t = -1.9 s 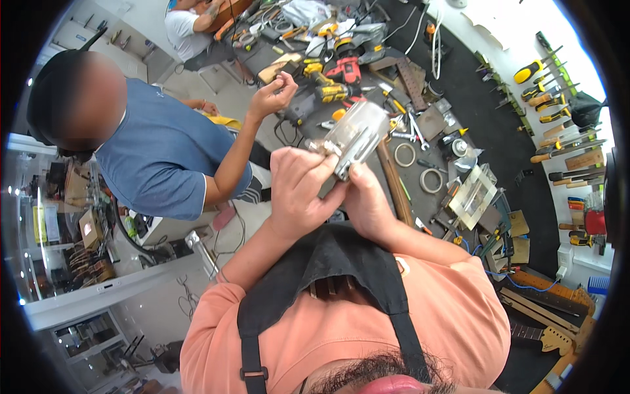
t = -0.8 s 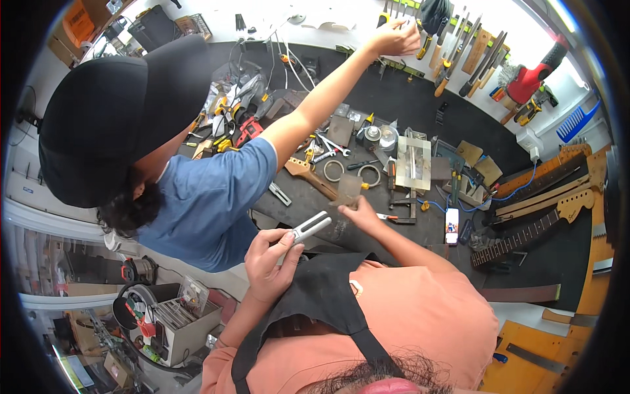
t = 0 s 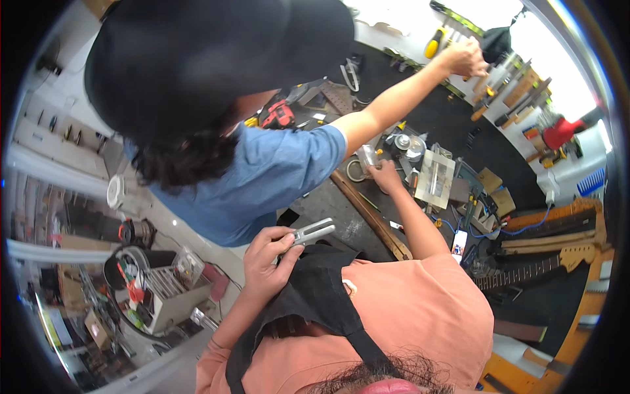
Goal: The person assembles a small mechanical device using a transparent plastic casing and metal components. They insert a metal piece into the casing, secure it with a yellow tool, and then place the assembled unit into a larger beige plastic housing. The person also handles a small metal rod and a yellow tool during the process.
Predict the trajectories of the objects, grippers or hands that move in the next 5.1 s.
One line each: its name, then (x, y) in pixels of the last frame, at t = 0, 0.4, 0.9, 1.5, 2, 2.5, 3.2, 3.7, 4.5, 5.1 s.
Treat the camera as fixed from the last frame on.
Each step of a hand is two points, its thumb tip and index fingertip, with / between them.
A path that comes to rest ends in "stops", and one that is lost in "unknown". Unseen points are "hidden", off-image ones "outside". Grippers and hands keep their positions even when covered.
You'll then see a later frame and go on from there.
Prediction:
slotted metal guide bracket: (313, 232) (297, 236) (195, 277) (155, 297) (188, 279) (201, 275) hidden hidden hidden hidden
small black knob screw: hidden hidden hidden (157, 262) (201, 253) (199, 249) hidden hidden hidden hidden
clear plastic parts drawer: (189, 266) (189, 266) (189, 266) (189, 266) (189, 266) (192, 265) (186, 279) hidden hidden hidden
left hand: (302, 247)/(295, 239) (292, 253)/(282, 249) (200, 289)/(193, 286) (158, 294)/(155, 295) (190, 278)/(190, 279) (203, 277)/(201, 277) (212, 291)/(214, 292) (201, 297)/(202, 294) (225, 242)/(231, 236) (272, 277)/(273, 274)
right hand: (368, 166)/(379, 165) (368, 195)/(369, 180) (226, 278)/(218, 265) (154, 258)/(158, 258) (201, 255)/(205, 253) (197, 254)/(198, 248) (197, 268)/(201, 269) (216, 263)/(217, 261) (276, 346)/(282, 343) (275, 327)/(276, 328)

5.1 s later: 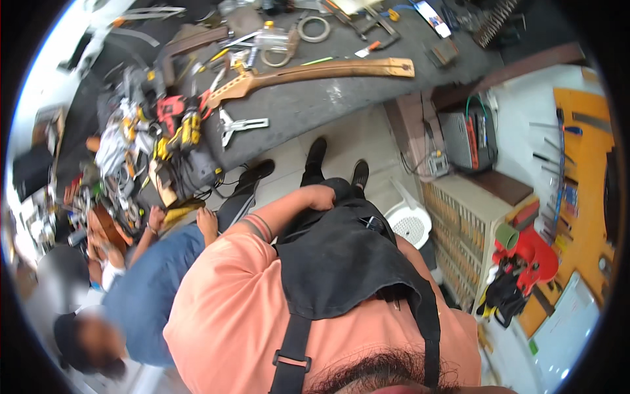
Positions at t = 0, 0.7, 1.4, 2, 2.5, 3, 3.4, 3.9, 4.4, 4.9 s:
beige plastic storage box lid: (415, 133) (415, 133) (415, 133) (421, 124) (421, 131) (424, 166) (426, 169) (430, 146) (429, 138) (428, 127)
left hand: (331, 209)/(329, 206) (370, 175)/(363, 174) (399, 116)/(392, 120) (400, 114)/(395, 118) (411, 110)/(407, 116) (417, 111)/(413, 117) (425, 111)/(422, 119) (429, 114)/(425, 121) (425, 123)/(426, 125) (427, 151)/(429, 151)
right hand: (381, 239)/(382, 238) (378, 202)/(376, 205) (414, 155)/(404, 151) (417, 157)/(403, 154) (421, 160)/(411, 152) (422, 162)/(416, 154) (429, 165)/(423, 154) stops

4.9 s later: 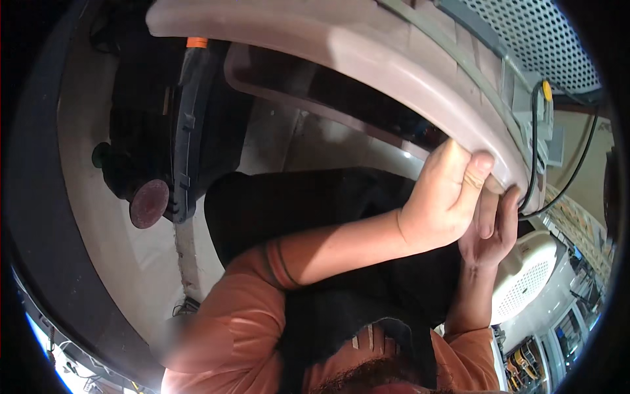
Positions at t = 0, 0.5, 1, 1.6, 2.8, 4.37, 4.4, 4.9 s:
beige plastic storage box lid: (413, 59) (412, 52) (436, 77) (393, 53) (478, 74) (409, 64) (407, 61) (362, 60)
left hand: (486, 156)/(489, 140) (489, 158)/(490, 153) (487, 161)/(484, 157) (490, 178)/(489, 165) (492, 195)/(489, 192) (477, 167)/(476, 163) (472, 167)/(469, 163) (452, 163)/(457, 172)
right hand: (520, 198)/(488, 169) (445, 135)/(445, 125) (433, 110)/(431, 100) (435, 107)/(434, 97) (422, 105)/(419, 92) (426, 178)/(432, 157) (431, 185)/(435, 166) (479, 168)/(446, 148)

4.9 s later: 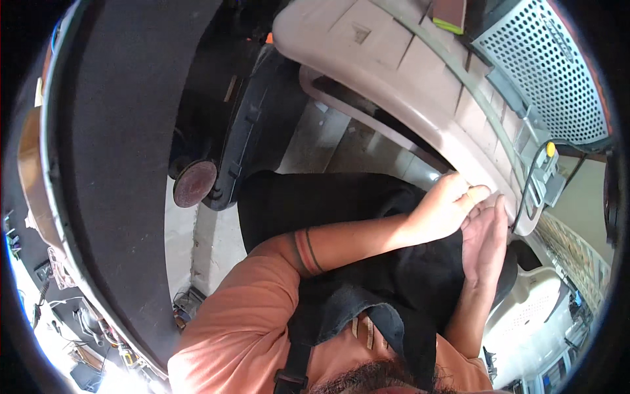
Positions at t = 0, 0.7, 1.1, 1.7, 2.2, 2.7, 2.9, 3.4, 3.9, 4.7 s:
left hand: (485, 190)/(487, 199) (466, 162)/(474, 189) (467, 157)/(471, 188) (469, 186)/(453, 197) (285, 195)/(279, 186) (265, 310)/(264, 305) (307, 292)/(304, 288) (326, 260)/(323, 256) (333, 261)/(328, 254) (326, 264)/(321, 257)
right hand: (507, 197)/(480, 177) (502, 189)/(458, 187) (498, 181)/(451, 188) (461, 189)/(438, 179) (306, 192)/(310, 215) (91, 320)/(96, 354) (93, 291)/(97, 303) unknown

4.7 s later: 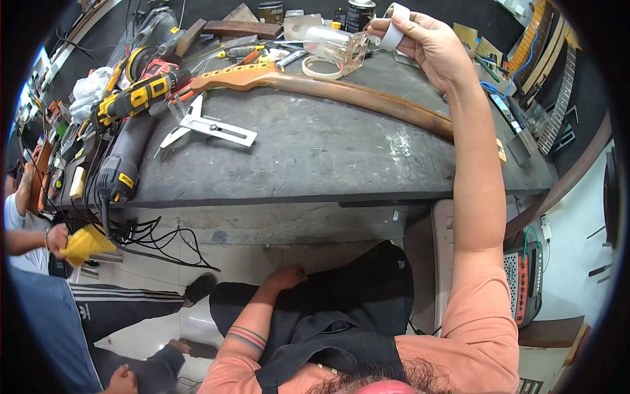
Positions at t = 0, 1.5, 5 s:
white tape roll: (394, 28) (361, 22) hidden
left hand: (306, 278)/(302, 272) (287, 271)/(284, 268) (304, 270)/(303, 257)
right hand: (396, 13)/(380, 17) (338, 39)/(335, 21) (368, 34)/(360, 23)

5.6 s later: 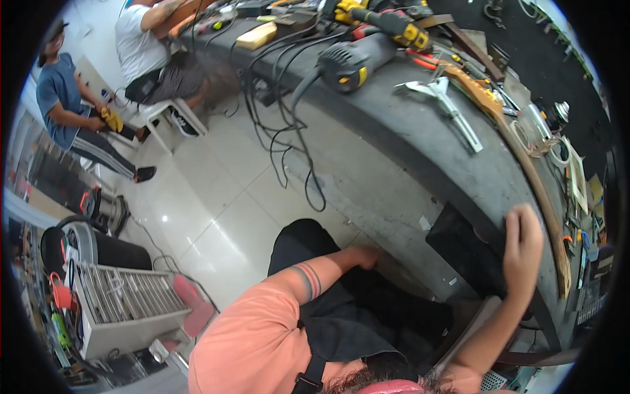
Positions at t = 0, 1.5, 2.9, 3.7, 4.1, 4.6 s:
left hand: (371, 264)/(374, 263) (110, 250)/(113, 252) (97, 100)/(104, 101) (143, 108)/(143, 114) (142, 98)/(144, 100) (128, 122)/(130, 124)
right hand: (517, 204)/(519, 214) (259, 235)/(254, 234) (255, 89)/(264, 84) (256, 94)/(272, 93) (269, 93)/(272, 95) (227, 91)/(255, 85)

